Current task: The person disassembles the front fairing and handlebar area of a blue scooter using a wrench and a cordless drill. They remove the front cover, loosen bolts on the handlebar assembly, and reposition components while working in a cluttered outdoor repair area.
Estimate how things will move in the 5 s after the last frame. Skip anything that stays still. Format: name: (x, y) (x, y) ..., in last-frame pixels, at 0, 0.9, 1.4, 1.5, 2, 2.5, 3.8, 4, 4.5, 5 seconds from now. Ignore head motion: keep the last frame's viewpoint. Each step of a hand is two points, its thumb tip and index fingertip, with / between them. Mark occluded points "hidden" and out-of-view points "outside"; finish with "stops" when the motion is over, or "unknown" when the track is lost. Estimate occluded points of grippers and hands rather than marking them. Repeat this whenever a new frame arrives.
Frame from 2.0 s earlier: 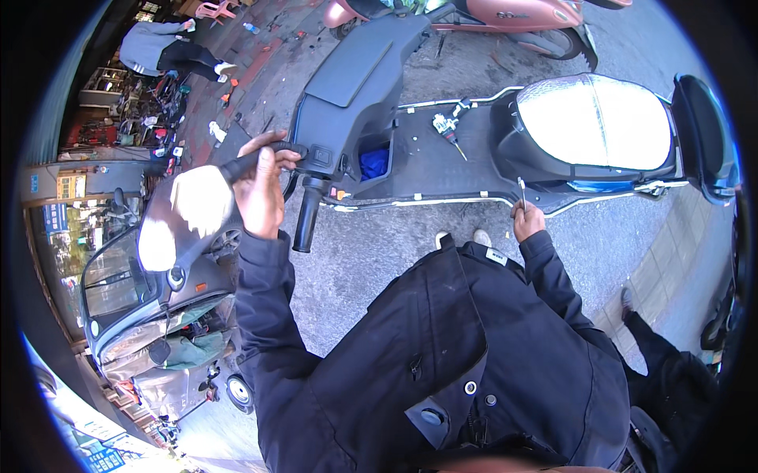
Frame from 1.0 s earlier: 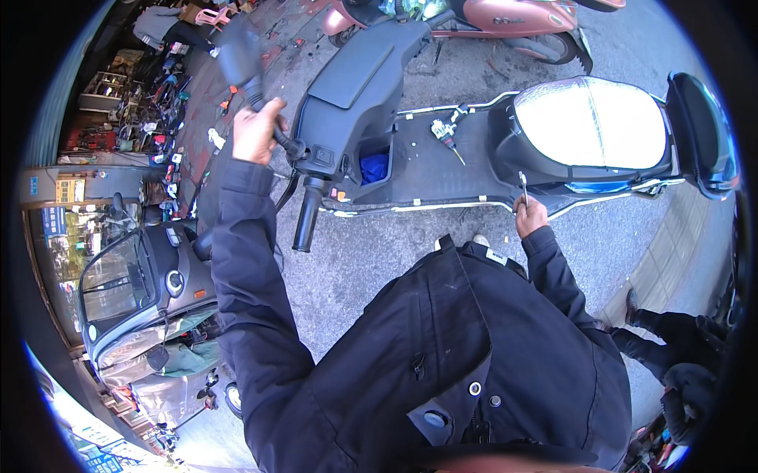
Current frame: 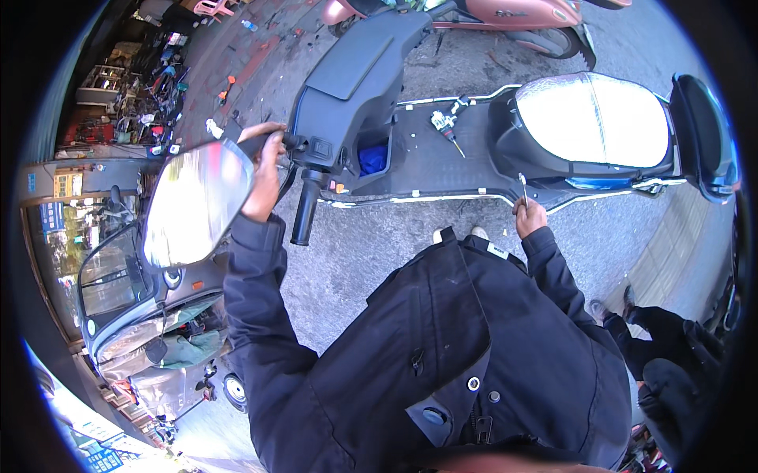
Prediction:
black rear-view mirror: (201, 199) (430, 102) (434, 163) (430, 159) (428, 151) stops
silver open-end wrench: (523, 192) (522, 196) (542, 262) (545, 279) (534, 274) (484, 128) (419, 23) (420, 23) (439, 36) (426, 41)
blue and gray scooter handlebar assembly: (349, 78) (349, 78) (349, 78) (349, 78) (349, 78) (349, 78) (352, 86) (351, 90) (356, 84) (321, 117)
left hand: (277, 135)/(278, 127) (434, 186)/(430, 190) (443, 196)/(435, 203) (441, 185)/(437, 193) (447, 174)/(449, 179) (433, 224)/(434, 227) (326, 202)/(294, 199) (329, 211)/(304, 208) (291, 200)/(274, 193) (259, 209)/(245, 201)
right hand: (522, 206)/(517, 210) (519, 212)/(514, 216) (539, 271)/(533, 274) (540, 288)/(534, 289) (530, 284)/(525, 284) (485, 138)/(488, 139) (421, 28)/(429, 28) (420, 30)/(431, 33) (430, 33)/(431, 47) (411, 47)/(416, 61)

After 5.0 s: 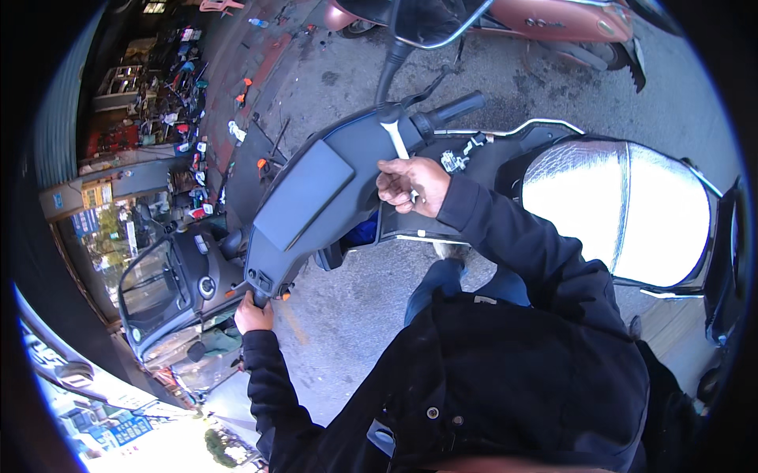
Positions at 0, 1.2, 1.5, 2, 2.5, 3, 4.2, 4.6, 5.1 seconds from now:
black rear-view mirror: (429, 19) (429, 19) (429, 19) (429, 19) (427, 11) (420, 49) (287, 50) outside (330, 127)
silver open-end wrench: (399, 148) (402, 143) (388, 144) (395, 169) (509, 209) (512, 213) (418, 136) (398, 137) (498, 171)
blue and gray scooter handlebar assembly: (314, 192) (329, 226) (336, 230) (335, 209) (279, 241) stops
left hand: (264, 300)/(252, 294) (276, 316)/(273, 314) (282, 320)/(281, 316) (277, 334)/(257, 321) (422, 64)/(394, 69) (402, 66)/(400, 70) (327, 56)/(347, 73) (397, 41)/(387, 63) (401, 82)/(391, 97)
right hand: (379, 161)/(384, 186) (403, 149)/(411, 185) (378, 154)/(381, 193) (393, 162)/(383, 203) (499, 212)/(477, 236) (501, 217)/(485, 242) (419, 132)/(412, 153) (396, 144)/(384, 161) (498, 186)/(487, 191)

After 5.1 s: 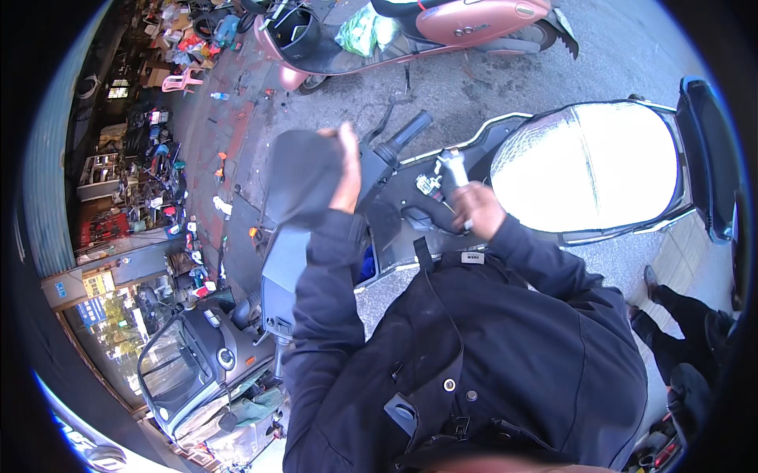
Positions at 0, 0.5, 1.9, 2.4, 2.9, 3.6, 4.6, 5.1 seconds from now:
black rear-view mirror: (302, 177) (384, 71) (241, 146) (256, 188) (329, 105) (356, 84) (509, 181) (449, 234)
silver open-end wrench: (458, 177) (543, 188) (529, 197) (517, 196) (516, 197) (502, 198) (515, 223) (556, 235)
left hand: (350, 126)/(346, 141) (376, 118)/(357, 120) (297, 137)/(305, 134) (313, 143)/(319, 141) (351, 119)/(347, 121) (357, 122)/(344, 124) (450, 164)/(454, 154) (429, 265)/(421, 266)
right hand: (462, 189)/(454, 198) (545, 185)/(531, 190) (530, 197)/(517, 203) (517, 200)/(504, 205) (516, 201)/(503, 208) (501, 200)/(490, 208) (517, 210)/(506, 219) (557, 234)/(545, 240)

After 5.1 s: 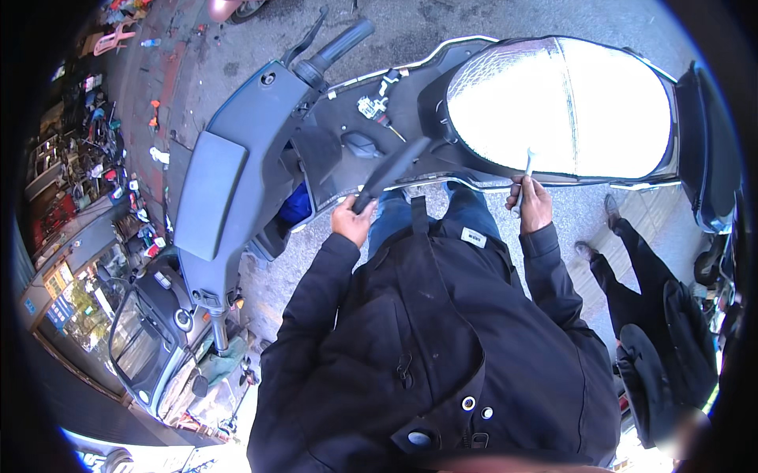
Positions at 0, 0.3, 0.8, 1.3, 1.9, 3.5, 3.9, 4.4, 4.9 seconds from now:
black rear-view mirror: (397, 166) (389, 137) (408, 105) stops
silver open-end wrench: (526, 175) (519, 174) (528, 152) (549, 117) hidden hidden hidden hidden hidden
blue and gray scooter handlebar assembly: (225, 189) (225, 189) (225, 189) (225, 189) (225, 189) (182, 151) (168, 145) (179, 134) (211, 161)
left hand: (375, 201)/(365, 203) (388, 174)/(387, 177) (418, 159)/(412, 162) (347, 244)/(353, 253) (317, 296)/(311, 292) (221, 293)/(178, 272) (218, 296)/(174, 276) (229, 298)/(180, 276) (256, 302)/(207, 293)
right hand: (527, 175)/(512, 179) (521, 174)/(506, 180) (530, 155)/(517, 158) (544, 123)/(551, 117) (467, 189)/(473, 182) (395, 263)/(399, 260) (380, 267)/(384, 264) (355, 245)/(360, 240) (295, 266)/(294, 258)

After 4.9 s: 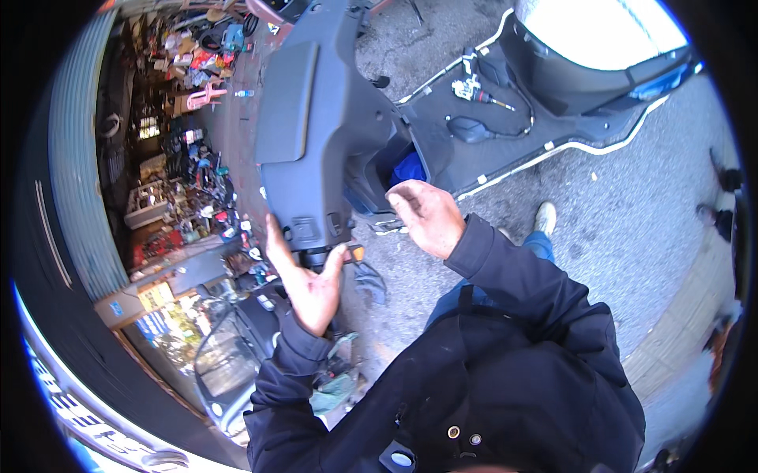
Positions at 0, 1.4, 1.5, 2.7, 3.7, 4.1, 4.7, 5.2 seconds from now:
white and black cordless drill: (469, 88) hidden hidden hidden hidden hidden hidden (529, 191)
blue and gray scooter handlebar assembly: (302, 112) (263, 188) (251, 197) (353, 84) (326, 178) stops
left hand: (339, 248)/(272, 217) (293, 119)/(319, 104) (285, 124)/(316, 105) (439, 280)/(443, 278) (418, 328)/(420, 332) (421, 348)/(423, 352) (438, 362)/(441, 369) (433, 327)/(430, 327)
right hand: (397, 199)/(397, 195) (469, 285)/(493, 279) (468, 282)/(490, 278) (683, 264)/(685, 242) (523, 205)/(531, 204) (503, 132)/(505, 130) (494, 89)/(499, 88) (530, 203)/(536, 204)

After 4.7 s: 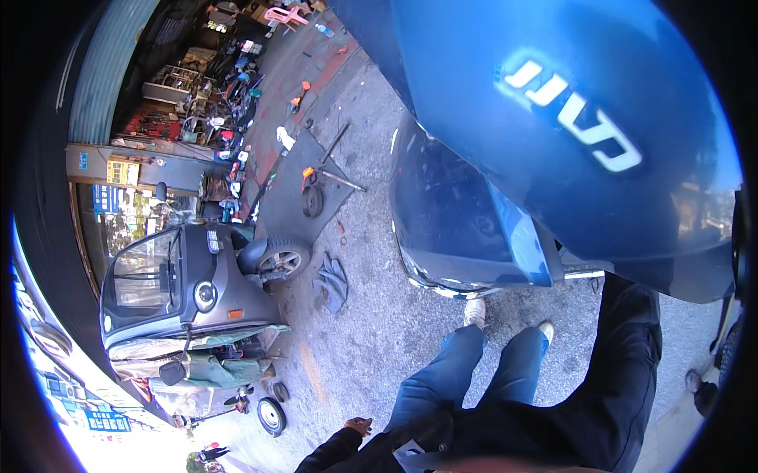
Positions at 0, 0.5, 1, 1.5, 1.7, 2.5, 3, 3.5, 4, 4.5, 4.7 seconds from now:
white and black cordless drill: hidden (614, 288) (439, 411) (293, 342) (274, 333) (272, 248) (356, 205) (445, 186) (473, 241) (429, 259) (416, 259)
left hand: (372, 418)/(370, 425) (397, 387)/(391, 385) (404, 415)/(461, 402) (286, 351)/(320, 355) (262, 336)/(286, 335) (275, 187)/(299, 216) (387, 115)/(419, 119) (455, 131)/(504, 114) unknown
right hand: (604, 163)/(607, 165) (602, 303)/(606, 308) (434, 438)/(457, 433) (259, 396)/(274, 401) (278, 346)/(293, 358) (273, 221)/(287, 218) (316, 195)/(327, 204) (368, 181)/(392, 174) (403, 196)/(416, 186) (385, 226)/(408, 214) (379, 234)/(409, 222)

